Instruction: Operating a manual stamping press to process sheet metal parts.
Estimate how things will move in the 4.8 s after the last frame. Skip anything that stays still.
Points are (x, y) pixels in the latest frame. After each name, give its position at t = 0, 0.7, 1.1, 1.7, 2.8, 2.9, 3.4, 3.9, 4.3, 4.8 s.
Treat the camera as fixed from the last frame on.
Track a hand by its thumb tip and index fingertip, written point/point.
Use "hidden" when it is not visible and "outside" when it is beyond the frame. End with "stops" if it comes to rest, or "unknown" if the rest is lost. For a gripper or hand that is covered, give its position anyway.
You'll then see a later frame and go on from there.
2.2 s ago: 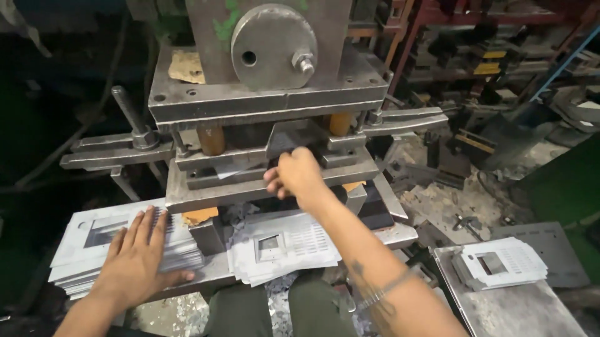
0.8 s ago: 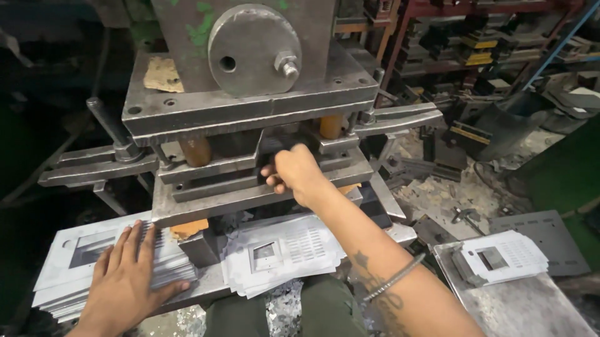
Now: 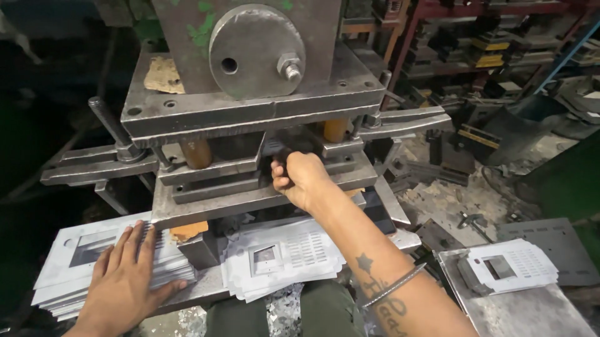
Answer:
slotted sheet metal plate: (270, 150) (270, 176) (271, 197) (277, 256) stops
slotted sheet metal plate: (103, 246) (103, 246) (104, 270) hidden (259, 214) (267, 182) (271, 161) (274, 145) (275, 144) (277, 182)
left hand: (183, 282)/(147, 225) (185, 280)/(148, 227) (152, 296)/(143, 254) unknown
right hand: (285, 164)/(277, 158) (282, 167)/(275, 158) (300, 211)/(298, 220) (265, 297)/(260, 311) (318, 218)/(305, 217) (324, 184)/(312, 186) (278, 160)/(270, 169) (281, 163)/(274, 159) stops

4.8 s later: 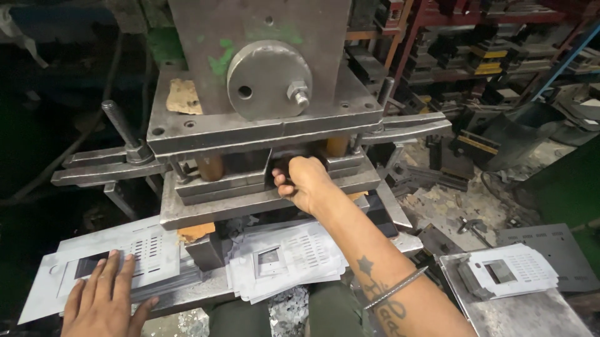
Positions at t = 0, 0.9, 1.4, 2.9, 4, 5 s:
slotted sheet metal plate: (282, 186) (285, 253) (285, 253) (285, 253) (285, 253) hidden
slotted sheet metal plate: (114, 261) (104, 303) (250, 260) hidden (278, 149) (277, 228)
left hand: (154, 303)/(126, 260) (125, 323)/(128, 287) (180, 311)/(193, 255) (146, 301)/(130, 223) (153, 295)/(130, 222) (98, 293)/(111, 239)
right hand: (288, 170)/(278, 164) (305, 285)/(297, 294) (299, 258)/(290, 261) (291, 157)/(281, 151) (282, 164)/(275, 162) (308, 255)/(308, 266)

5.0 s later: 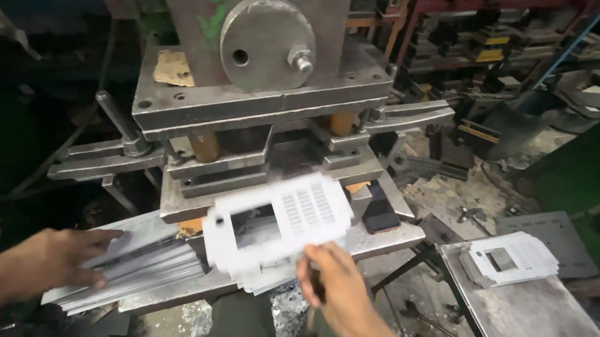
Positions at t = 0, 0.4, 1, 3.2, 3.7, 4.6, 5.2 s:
slotted sheet metal plate: (278, 219) (297, 259) stops
slotted sheet metal plate: (117, 239) (118, 245) (116, 246) (215, 277) (279, 163) (281, 146) (280, 143)
left hand: (103, 284)/(115, 231) (113, 295)/(123, 243) (107, 290)/(119, 252) (208, 320)/(216, 296) (155, 282)/(136, 233) (166, 282)/(145, 231) (164, 279)/(146, 227)
right hand: (312, 247)/(312, 258) (308, 271)/(300, 283) (312, 311)/(308, 326) (262, 293)/(259, 266) (316, 176)/(307, 179) (293, 158)/(284, 156) (289, 159)/(282, 157)

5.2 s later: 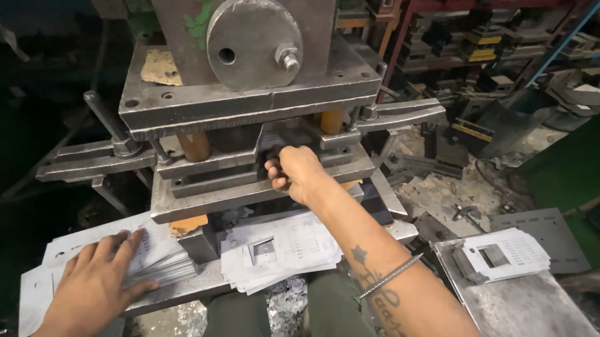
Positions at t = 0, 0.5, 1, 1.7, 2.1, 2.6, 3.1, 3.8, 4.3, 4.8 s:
slotted sheet metal plate: (270, 142) (275, 189) (281, 240) (279, 246) stops
slotted sheet metal plate: (112, 245) (112, 245) (99, 287) (264, 229) (272, 153) (273, 144) (270, 144) (273, 141) (275, 142) (274, 173)
left hand: (155, 282)/(136, 229) (153, 285)/(137, 237) (99, 300)/(114, 269) (182, 274)/(160, 218) (166, 285)/(134, 235) (159, 281)/(138, 231) (164, 280)/(141, 228) (163, 282)/(135, 233) unknown
right hand: (279, 158)/(272, 157) (284, 154)/(273, 150) (316, 260)/(312, 268) (300, 237)/(288, 232) (299, 181)/(290, 184) (279, 160)/(269, 162) (283, 158)/(276, 151) (282, 157)/(276, 149) (282, 157)/(278, 149) (277, 149)/(272, 147)

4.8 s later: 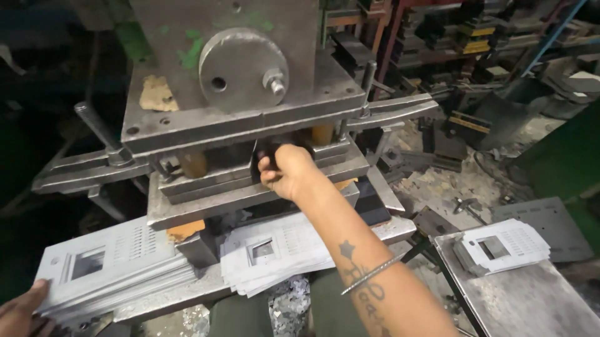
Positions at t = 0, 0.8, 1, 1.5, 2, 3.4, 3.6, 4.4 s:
slotted sheet metal plate: (267, 178) (267, 253) (267, 253) (267, 253) (267, 253) (267, 253) hidden hidden
slotted sheet metal plate: (105, 257) (252, 210) (274, 185) (293, 156) (262, 148) (262, 142) (270, 208) (275, 250)
slotted sheet metal plate: hidden (95, 259) (95, 259) (95, 259) (95, 259) hidden (47, 289) (257, 166)
left hand: (29, 277)/(24, 285) (171, 236)/(188, 234) (199, 202)/(215, 201) (142, 251)/(155, 249) (57, 296)/(46, 307) unknown
right hand: (271, 153)/(265, 151) (275, 261)/(265, 262) (281, 204)/(271, 213) (282, 172)/(270, 177) (278, 153)/(271, 154) (269, 146)/(264, 154) (303, 227)/(297, 235) (276, 163)/(270, 169)

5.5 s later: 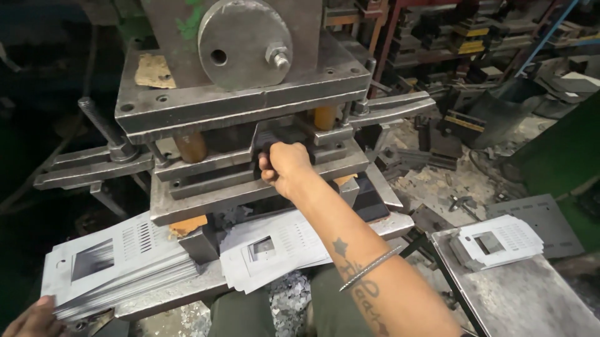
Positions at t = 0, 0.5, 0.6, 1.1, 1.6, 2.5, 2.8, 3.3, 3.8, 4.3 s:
slotted sheet metal plate: (266, 145) (274, 182) (275, 189) (283, 228) (277, 245) (277, 245) (277, 245) (277, 245) (277, 245) hidden
slotted sheet metal plate: (108, 253) (98, 262) (96, 264) (83, 276) (263, 181) (269, 143) (271, 140) (267, 158) (262, 180) (281, 247)
slotted sheet metal plate: hidden hidden hidden hidden (112, 251) (112, 251) (112, 251) (112, 251) (53, 282) (216, 217)
right hand: (271, 152)/(267, 150) (273, 151)/(266, 146) (272, 146)/(266, 144) (312, 251)/(307, 256) (293, 215)/(280, 211) (284, 153)/(275, 149) (277, 154)/(268, 152) (274, 155)/(264, 153) (290, 192)/(287, 203) (283, 262)/(276, 266)

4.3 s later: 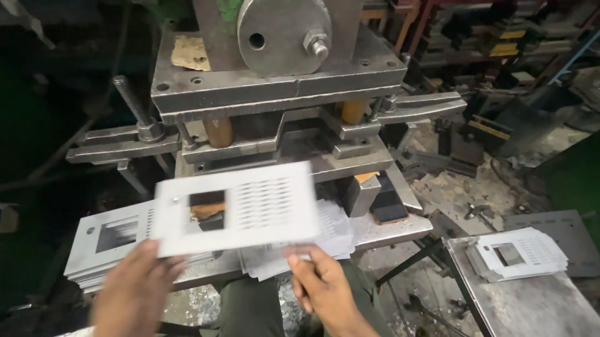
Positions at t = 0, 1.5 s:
slotted sheet metal plate: (236, 208) (289, 134)
left hand: (146, 243)/(164, 240) (73, 263)/(65, 272)
right hand: (296, 257)/(288, 261) (296, 150)/(289, 148)

